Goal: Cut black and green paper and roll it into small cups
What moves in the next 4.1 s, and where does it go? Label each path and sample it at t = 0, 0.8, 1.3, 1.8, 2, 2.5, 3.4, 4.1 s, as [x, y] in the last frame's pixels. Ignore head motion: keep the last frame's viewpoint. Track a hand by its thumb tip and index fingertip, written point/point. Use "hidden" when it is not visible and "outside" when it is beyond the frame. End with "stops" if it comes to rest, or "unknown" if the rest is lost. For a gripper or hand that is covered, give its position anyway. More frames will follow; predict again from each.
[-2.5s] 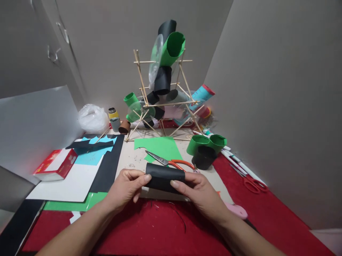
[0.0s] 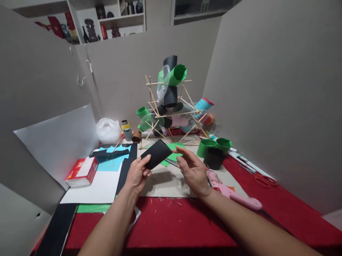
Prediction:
black paper tube: [156, 154] [164, 157] [166, 158] [168, 161] [169, 163] [166, 163] [166, 166] [156, 161]
left hand: [152, 155]/[145, 164] [160, 157]/[157, 166] [163, 160]/[162, 162] [161, 161]/[159, 169] [161, 161]/[158, 168] [163, 164]/[159, 169] [158, 162]/[157, 170] [153, 160]/[152, 164]
right hand: [176, 157]/[175, 149] [169, 156]/[168, 160] [172, 158]/[170, 162] [173, 161]/[170, 165] [173, 162]/[170, 166] [170, 165]/[167, 167] [169, 166]/[169, 170] [191, 161]/[183, 164]

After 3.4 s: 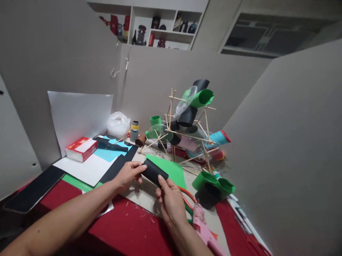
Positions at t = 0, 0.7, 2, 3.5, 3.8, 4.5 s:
black paper tube: [155, 173] [147, 165] [153, 170] hidden [144, 157] [165, 180]
scissors with green and orange handles: [185, 197] [185, 197] [185, 197] [121, 157] stops
pink glue gun: [206, 233] [206, 233] [245, 242] stops
left hand: [148, 166]/[145, 173] [145, 162]/[143, 166] [149, 169]/[147, 167] unknown
right hand: [157, 174]/[156, 178] [180, 178]/[172, 178] [235, 231]/[231, 221] [124, 156]/[125, 154] unknown

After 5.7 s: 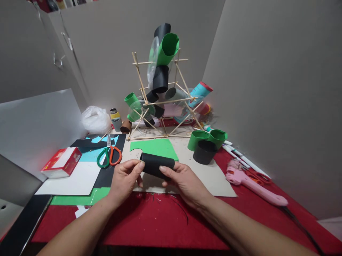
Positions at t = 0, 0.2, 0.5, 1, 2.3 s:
black paper tube: [157, 166] [157, 166] [153, 163] [144, 156] [158, 168]
left hand: [147, 163]/[146, 168] [151, 167]/[150, 172] [147, 163]/[146, 174] [139, 155]/[139, 160] [147, 164]/[147, 171]
right hand: [159, 168]/[154, 166] [161, 164]/[156, 169] [162, 165]/[162, 173] [174, 154]/[168, 163] [160, 173]/[169, 179]

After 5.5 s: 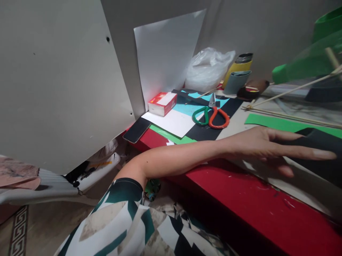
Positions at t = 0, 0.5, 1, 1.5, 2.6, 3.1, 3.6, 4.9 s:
black paper tube: [321, 153] [314, 152] outside outside outside outside outside [310, 150]
left hand: [296, 163]/[327, 161] [295, 161]/[324, 156] [329, 149]/[318, 150] [326, 140]/[309, 145] outside/[314, 134] [324, 121]/[295, 132] outside/[325, 137] [312, 152]/[310, 159]

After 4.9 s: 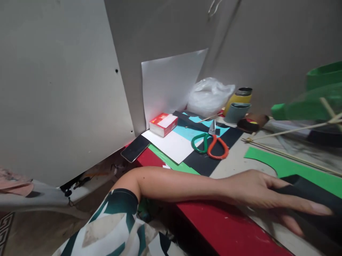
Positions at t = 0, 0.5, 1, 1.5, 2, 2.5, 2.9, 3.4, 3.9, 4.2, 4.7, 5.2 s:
black paper tube: [315, 206] [334, 209] outside outside outside outside outside outside outside outside outside outside

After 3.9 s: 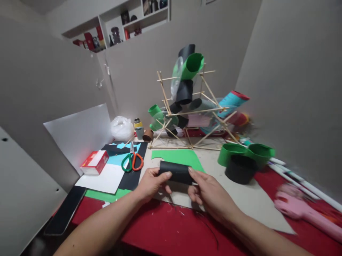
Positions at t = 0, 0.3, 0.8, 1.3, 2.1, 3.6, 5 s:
black paper tube: [175, 173] [169, 163] [174, 166] [180, 165] [176, 168] [183, 202] [184, 177]
left hand: [173, 172]/[171, 178] [166, 164]/[166, 169] [173, 179]/[177, 182] [175, 183]/[175, 173] [167, 168]/[166, 174] [180, 194]/[183, 173] [177, 201]/[187, 179]
right hand: [186, 167]/[180, 174] [199, 161]/[194, 165] [199, 160]/[190, 162] [194, 164]/[196, 168] [191, 170]/[193, 172] [187, 197]/[183, 195] [200, 165]/[193, 167]

